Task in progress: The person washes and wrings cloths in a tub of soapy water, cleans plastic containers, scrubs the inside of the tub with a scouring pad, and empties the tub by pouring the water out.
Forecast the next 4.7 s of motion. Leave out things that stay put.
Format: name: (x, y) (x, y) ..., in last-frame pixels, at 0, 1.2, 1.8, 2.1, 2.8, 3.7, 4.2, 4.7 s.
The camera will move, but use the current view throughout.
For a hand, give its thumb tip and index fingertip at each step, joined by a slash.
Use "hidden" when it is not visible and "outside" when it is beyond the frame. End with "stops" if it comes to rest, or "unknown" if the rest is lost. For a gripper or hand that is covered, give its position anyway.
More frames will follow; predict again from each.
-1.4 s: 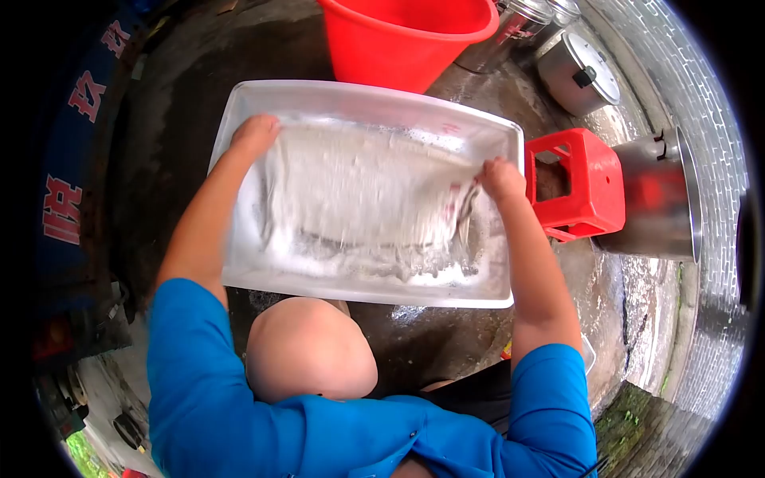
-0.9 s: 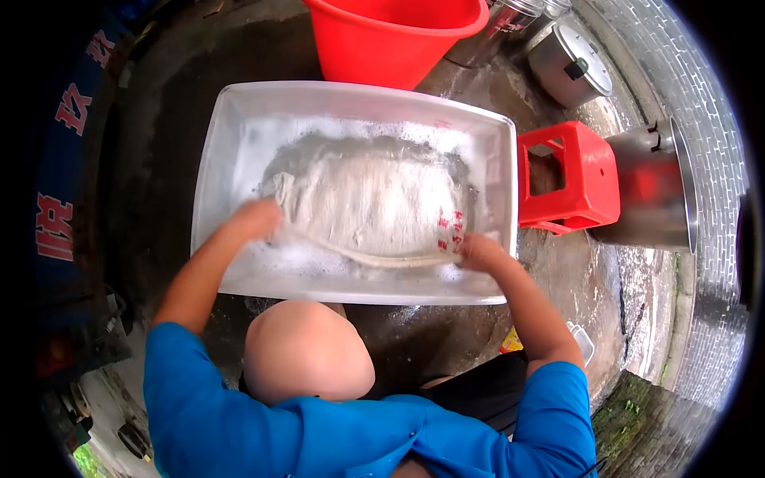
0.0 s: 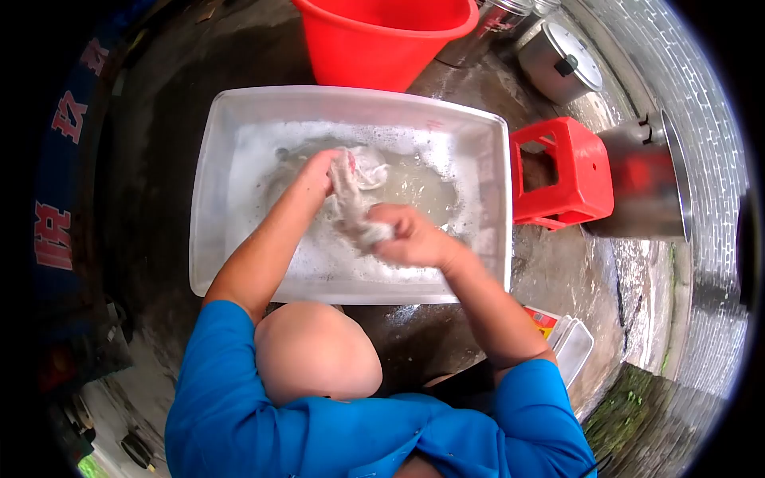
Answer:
white cloth with red lettering: (357, 197) (331, 170) (376, 179) (376, 181) (399, 185) (402, 207) (399, 210) (482, 271)
left hand: (346, 148)/(359, 152) (346, 163)/(365, 164) (342, 162)/(356, 157) (359, 169)/(366, 195) (384, 150)/(422, 165) (398, 231)/(394, 204) (415, 183)/(416, 182) (451, 262)/(467, 247)
right hand: (373, 248)/(364, 230) (324, 178)/(336, 173) (405, 161)/(412, 158) (366, 213)/(363, 202) (441, 159)/(406, 146) (403, 189)/(407, 179) (402, 221)/(414, 210) (515, 245)/(515, 247)

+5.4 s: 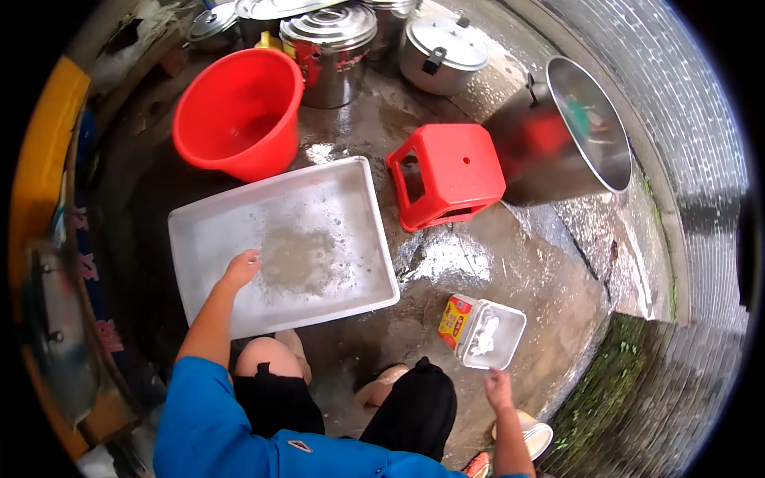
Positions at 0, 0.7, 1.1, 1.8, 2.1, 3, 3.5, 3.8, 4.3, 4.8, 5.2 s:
large white rectangular plastic tub: (285, 249) (285, 249) (285, 249) (285, 249) (281, 256) (287, 302) (286, 318) (287, 319) (299, 321) (297, 336) (313, 337)
grey steel wool scouring pad: hidden (242, 354) (242, 354) (242, 354) (242, 354) (242, 354) (242, 354) (242, 354) (242, 354) (242, 354) (280, 318)
left hand: (260, 266)/(258, 252) (272, 410)/(263, 403) (254, 375)/(251, 371) (346, 314)/(348, 346) (377, 283)/(400, 312) (357, 381)/(366, 388) (383, 346)/(390, 357) (372, 357)/(382, 366) (374, 360)/(383, 365) (373, 360)/(382, 365) (402, 352)/(402, 367)
right hand: (482, 380)/(490, 370) (482, 319)/(482, 313) (286, 321)/(283, 315) (338, 164)/(322, 152) (320, 190)/(313, 169) (360, 282)/(364, 283) (346, 297)/(343, 292) (234, 350)/(228, 353) (240, 341)/(240, 338) (220, 383)/(213, 389) (279, 313)/(271, 316)

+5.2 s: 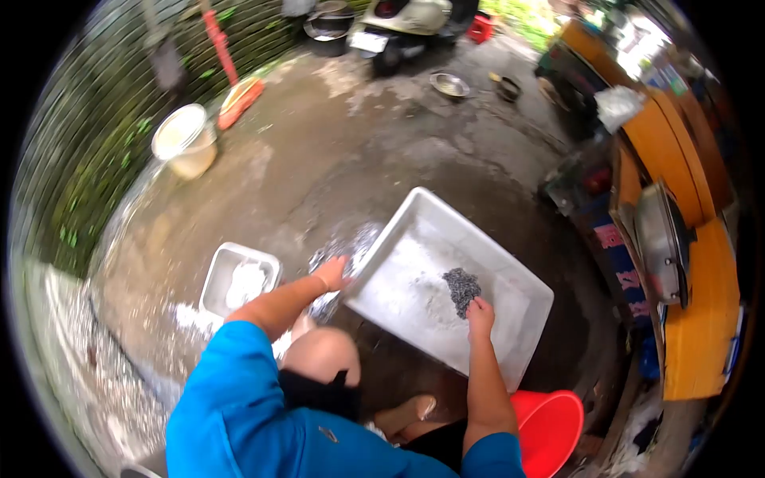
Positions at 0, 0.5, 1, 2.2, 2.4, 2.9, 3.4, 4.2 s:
white cloth with red lettering: (245, 284) (245, 284) (244, 309) hidden hidden hidden hidden hidden
large white rectangular plastic tub: (448, 289) (433, 313) (433, 313) (451, 273) (450, 269) (440, 265) (437, 260) (425, 267)
small white plastic container with yellow and red label: (240, 283) (240, 283) (240, 308) hidden hidden (290, 332) stops
grey steel wool scouring pad: (461, 289) (414, 339) (414, 339) (439, 322) (412, 273) (396, 196) (410, 188) (394, 211)
left hand: (350, 276)/(345, 258) (236, 346)/(235, 353) (238, 341)/(243, 337) (367, 266)/(358, 259) (365, 267)/(356, 262) (367, 267)/(359, 262) (366, 268)/(360, 263) (353, 256)/(361, 267)
right hand: (470, 299)/(475, 293) (456, 346)/(466, 332) (448, 380)/(456, 363) (415, 324)/(425, 308) (405, 278)/(407, 270) (390, 196)/(399, 193) (403, 188)/(412, 189) (386, 220)/(395, 213)

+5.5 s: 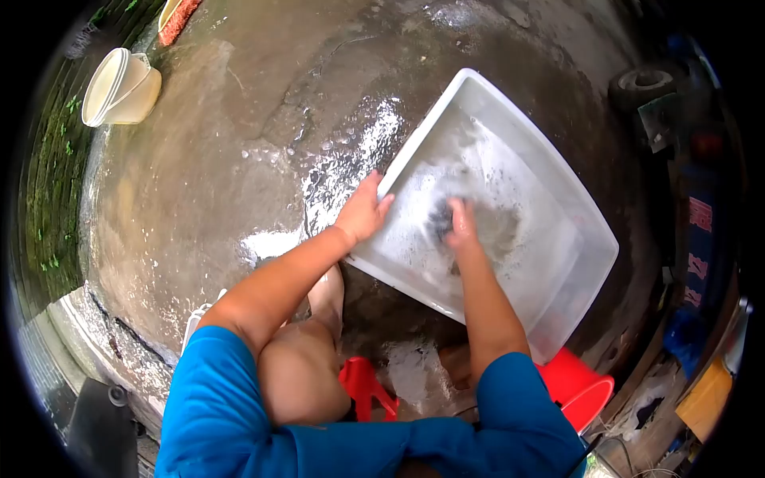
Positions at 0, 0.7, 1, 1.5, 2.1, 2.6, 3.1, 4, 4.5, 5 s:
large white rectangular plastic tub: (484, 215) (493, 228) (498, 238) (500, 244) (502, 240) (495, 231) (494, 219) (500, 221) (499, 218) (499, 211)
grey steel wool scouring pad: (441, 219) (484, 325) (393, 279) (524, 350) (466, 312) (407, 262) (389, 197) (514, 113) (509, 98) (460, 88)
right hand: (447, 200)/(453, 191) (478, 336)/(484, 328) (381, 301)/(381, 293) (517, 357)/(523, 354) (466, 315)/(461, 313) (397, 259)/(397, 257) (383, 194)/(388, 188) (512, 119)/(515, 112) (471, 79)/(475, 72) (458, 92)/(464, 90)

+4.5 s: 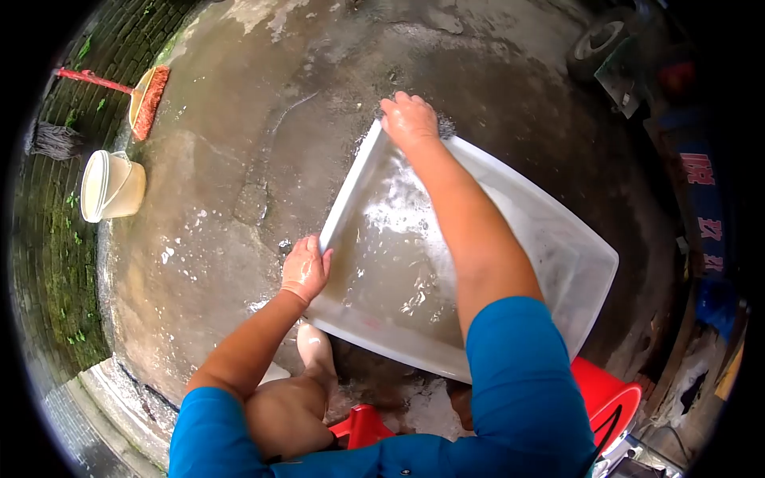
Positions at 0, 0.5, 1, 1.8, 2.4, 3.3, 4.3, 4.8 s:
large white rectangular plastic tub: (457, 253) (452, 247) (458, 247) (461, 253) (448, 250) (464, 252) (475, 266) (476, 274)
grey steel wool scouring pad: (433, 123) (384, 129) (380, 184) (530, 263) (366, 196) hidden (504, 289) (602, 240)
left hand: (328, 253)/(315, 237) (328, 251)/(317, 236) (328, 251)/(316, 235) (326, 254)/(312, 240) (326, 250)/(315, 237) (323, 256)/(343, 230) stops
right hand: (387, 118)/(389, 109) (382, 134)/(389, 129) (382, 196)/(382, 192) (516, 262)/(531, 254) (363, 200)/(369, 198) (386, 195)/(392, 189) (489, 294)/(503, 286) (591, 236)/(603, 240)

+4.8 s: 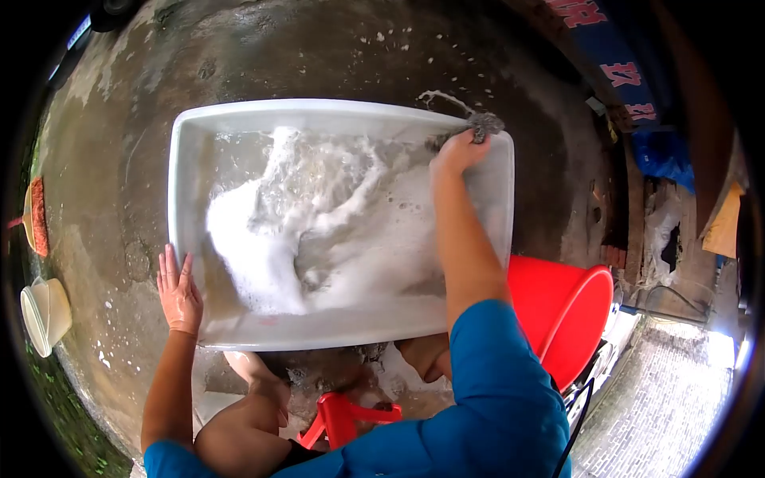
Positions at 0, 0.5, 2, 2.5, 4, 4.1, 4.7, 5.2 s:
large white rectangular plastic tub: (343, 225) (339, 217) (325, 250) (329, 240) (331, 260) (330, 259) (313, 242) (317, 235)
grey steel wool scouring pad: (482, 127) (457, 132) (445, 319) (455, 261) (417, 341) (410, 338) (358, 304) (399, 133)
left hand: (185, 276)/(187, 253) (185, 278)/(186, 252) (391, 344)/(389, 340) (390, 349)/(394, 337) (391, 346)/(392, 339) (390, 342)/(389, 335) (330, 350)/(324, 337) (330, 354)/(326, 338)
right hand: (464, 127)/(483, 126) (452, 139)/(466, 134) (448, 329)/(458, 316) (455, 272)/(466, 261) (415, 353)/(428, 345) (406, 352)/(418, 343) (369, 309)/(359, 295) (409, 141)/(418, 120)

